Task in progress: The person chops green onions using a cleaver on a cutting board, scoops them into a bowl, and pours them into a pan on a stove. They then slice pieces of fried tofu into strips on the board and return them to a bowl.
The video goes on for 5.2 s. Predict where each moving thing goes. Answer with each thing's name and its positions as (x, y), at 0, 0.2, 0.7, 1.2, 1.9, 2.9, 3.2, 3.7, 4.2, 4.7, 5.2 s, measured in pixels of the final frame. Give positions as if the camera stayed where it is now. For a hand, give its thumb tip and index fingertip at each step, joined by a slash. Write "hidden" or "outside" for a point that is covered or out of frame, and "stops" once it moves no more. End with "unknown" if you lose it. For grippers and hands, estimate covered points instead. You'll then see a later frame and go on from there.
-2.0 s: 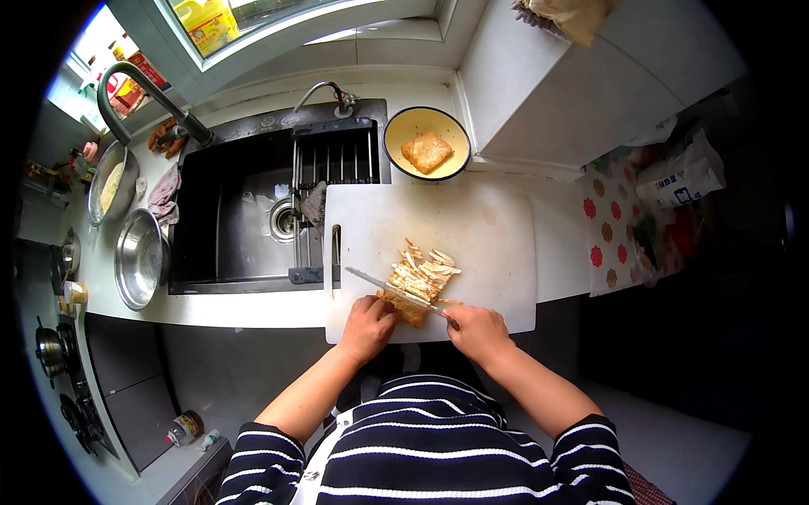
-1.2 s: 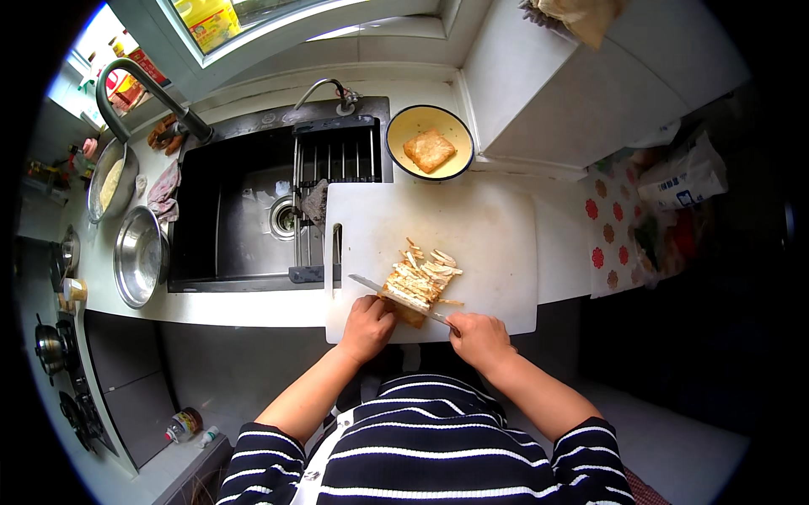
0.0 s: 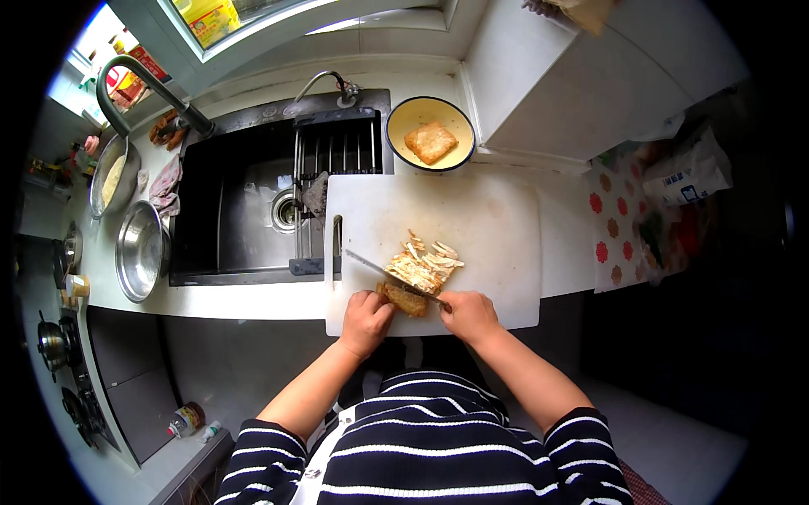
steel cleaver: (394, 276) (401, 272) (392, 281) (387, 285) (396, 289) (397, 300) (381, 287) (392, 273) (388, 301) (390, 296) (391, 287)
right hand: (445, 307)/(441, 304) (457, 303)/(454, 299) (449, 305)/(448, 305) (443, 311)/(443, 310) (452, 317)/(450, 314) (453, 326)/(450, 322) (435, 317)/(433, 313) (443, 313)/(443, 312) (443, 330)/(443, 328) (447, 326)/(449, 326) (447, 316)/(450, 315)

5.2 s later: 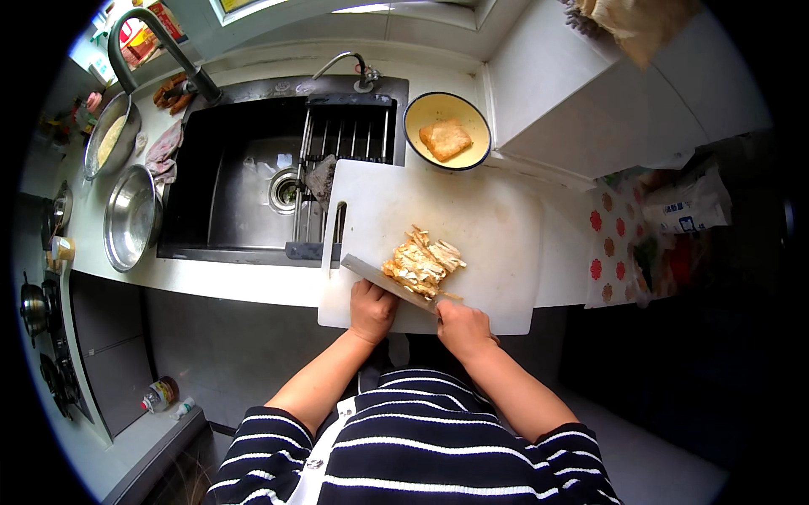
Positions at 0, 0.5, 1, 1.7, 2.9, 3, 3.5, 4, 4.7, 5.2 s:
steel cleaver: (387, 282) (424, 253) (469, 222) (487, 173) (412, 260) (406, 263) (383, 263) stops
fried tofu square: (445, 140) (445, 140) (441, 143) (449, 134) (393, 290) (393, 291) (401, 288) (402, 288) (397, 292) (396, 294)
pile of fried tofu strips: (422, 263) (422, 263) (422, 263) (422, 263) (440, 246) (434, 250) stops
left hand: (391, 297)/(395, 289) (390, 247)/(389, 241) (424, 138)/(418, 128) (441, 131)/(433, 126) (378, 294)/(366, 286) (376, 298)/(366, 283) (397, 303)/(393, 280) (395, 305)/(394, 284) (387, 306)/(386, 288) (384, 310)/(381, 293)
right hand: (441, 316)/(444, 316) (468, 305)/(471, 306) (486, 282)/(490, 285) (484, 232)/(489, 237) (457, 305)/(459, 306) (456, 309)/(457, 308) (439, 300)/(441, 297) (439, 301)/(440, 298) (437, 304)/(439, 303) (435, 307)/(436, 307)

